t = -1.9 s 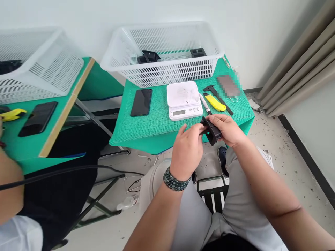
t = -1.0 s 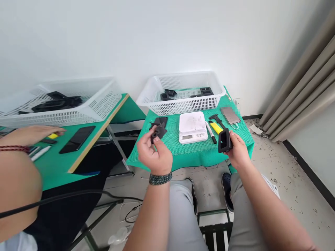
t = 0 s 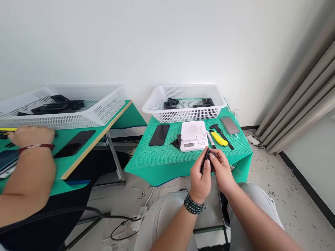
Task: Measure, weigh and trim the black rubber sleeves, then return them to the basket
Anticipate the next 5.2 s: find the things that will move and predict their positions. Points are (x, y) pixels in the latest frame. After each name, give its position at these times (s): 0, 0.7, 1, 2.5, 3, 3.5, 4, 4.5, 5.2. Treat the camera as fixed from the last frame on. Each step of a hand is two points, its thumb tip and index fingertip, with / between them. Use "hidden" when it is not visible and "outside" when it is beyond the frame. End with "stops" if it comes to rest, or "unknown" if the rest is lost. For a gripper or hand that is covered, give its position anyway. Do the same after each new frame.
black rubber sleeve: (206, 160) (201, 145) (202, 148) (176, 131) (182, 138) (189, 136) (196, 140) (201, 145) (193, 145)
yellow utility knife: (218, 138) (218, 138) (218, 138) (218, 138) (215, 137) (224, 136) (220, 142) (217, 146) (212, 144)
left hand: (208, 159)/(209, 148) (195, 139)/(199, 146) (199, 141)/(196, 153) (164, 127)/(178, 138) (168, 131)/(178, 144) (181, 134)/(188, 132) (195, 143)/(197, 138) (198, 151)/(202, 147) (193, 145)/(195, 147)
right hand: (209, 154)/(209, 152) (205, 141)/(207, 136) (204, 150)/(208, 150) (212, 139)/(213, 135) (218, 143)/(217, 139) (228, 136)/(224, 136) (224, 144)/(220, 147) (219, 149)/(218, 149) (216, 148)/(214, 148)

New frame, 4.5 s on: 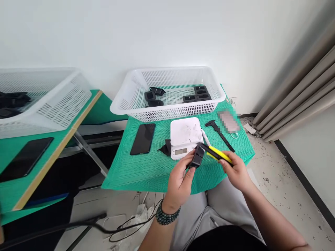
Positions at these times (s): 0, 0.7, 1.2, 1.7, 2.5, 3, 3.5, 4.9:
black rubber sleeve: (197, 156) (187, 157) (189, 151) (192, 136) (201, 147) (205, 151) (192, 152) (191, 148)
yellow utility knife: (217, 154) (211, 156) (222, 138) (219, 141) (225, 140) (218, 146) (216, 153) (209, 138)
left hand: (194, 167)/(199, 159) (187, 159)/(189, 159) (186, 151)/(188, 152) (196, 144)/(183, 130) (201, 156)/(184, 133) (207, 157)/(195, 140) (198, 155)/(180, 138) (194, 150)/(181, 137)
right hand: (219, 159)/(218, 156) (217, 162)/(213, 159) (224, 142)/(221, 141) (224, 147)/(220, 145) (228, 142)/(225, 142) (220, 147)/(218, 146) (221, 157)/(217, 155) (223, 146)/(218, 139)

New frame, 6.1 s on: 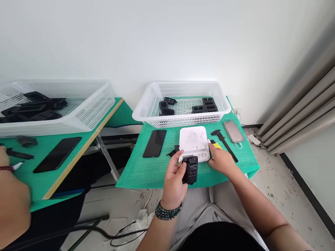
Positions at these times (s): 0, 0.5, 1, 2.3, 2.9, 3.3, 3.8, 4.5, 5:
black rubber sleeve: (190, 169) (185, 164) (184, 126) (183, 127) (183, 124) (183, 123) (183, 123) (185, 123) (191, 123)
white marker with black cap: (210, 148) (203, 147) (210, 122) (201, 120) (205, 120) (204, 123) (201, 122) (209, 121) (204, 127)
left hand: (184, 162)/(182, 151) (179, 154)/(180, 151) (183, 117)/(180, 123) (180, 117)/(181, 119) (176, 118)/(174, 118) (178, 122)/(173, 119) (177, 122)/(173, 119) (185, 125)/(178, 129) (187, 127)/(181, 130)
right hand: (214, 159)/(209, 144) (208, 165)/(211, 152) (201, 124)/(200, 125) (193, 136)/(189, 135) (197, 134)/(193, 135) (196, 136)/(191, 136) (195, 136)/(190, 134) (202, 134)/(198, 137) (196, 134)/(193, 132)

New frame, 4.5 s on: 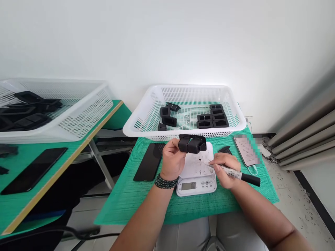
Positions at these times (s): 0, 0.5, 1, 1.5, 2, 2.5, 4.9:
black rubber sleeve: (192, 144) (199, 141) (194, 137) (187, 131) (193, 137) (186, 123) (203, 115)
white marker with black cap: (237, 174) (221, 174) (229, 168) (226, 157) (217, 169) stops
left hand: (191, 147)/(182, 150) (194, 146)/(186, 150) (189, 143)/(182, 146) (183, 137)/(175, 141) (188, 144)/(182, 148) (184, 135)/(179, 126) (202, 116)/(200, 104)
right hand: (215, 166)/(209, 168) (206, 160)/(201, 158) (210, 158)/(214, 167) (223, 153)/(216, 149) (199, 153)/(197, 131) (182, 134)/(178, 116) (202, 115)/(202, 111)

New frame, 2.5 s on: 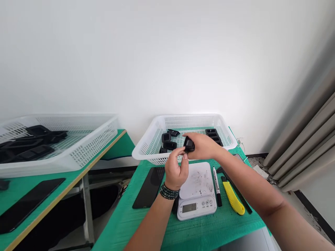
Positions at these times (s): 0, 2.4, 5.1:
black rubber sleeve: (189, 144) (201, 138) (201, 137)
left hand: (187, 154)/(184, 147) (200, 139)/(197, 129) (179, 137)/(179, 128)
right hand: (186, 154)/(182, 140) (200, 139)/(200, 135) (196, 136)/(201, 137)

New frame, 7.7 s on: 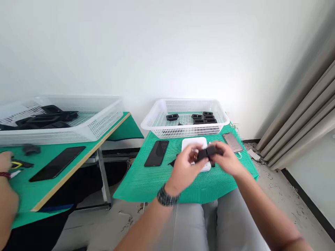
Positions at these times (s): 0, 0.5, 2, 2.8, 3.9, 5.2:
black rubber sleeve: (208, 153) (235, 229) outside outside (197, 161) (194, 144)
left hand: (207, 159)/(202, 148) (226, 234)/(218, 230) (228, 239)/(226, 235) (234, 236)/(222, 205) (193, 160)/(193, 153) (191, 147)/(191, 139)
right hand: (209, 156)/(208, 152) (248, 238)/(236, 219) outside/(231, 229) outside/(225, 227) (198, 168)/(199, 153) (202, 148)/(200, 136)

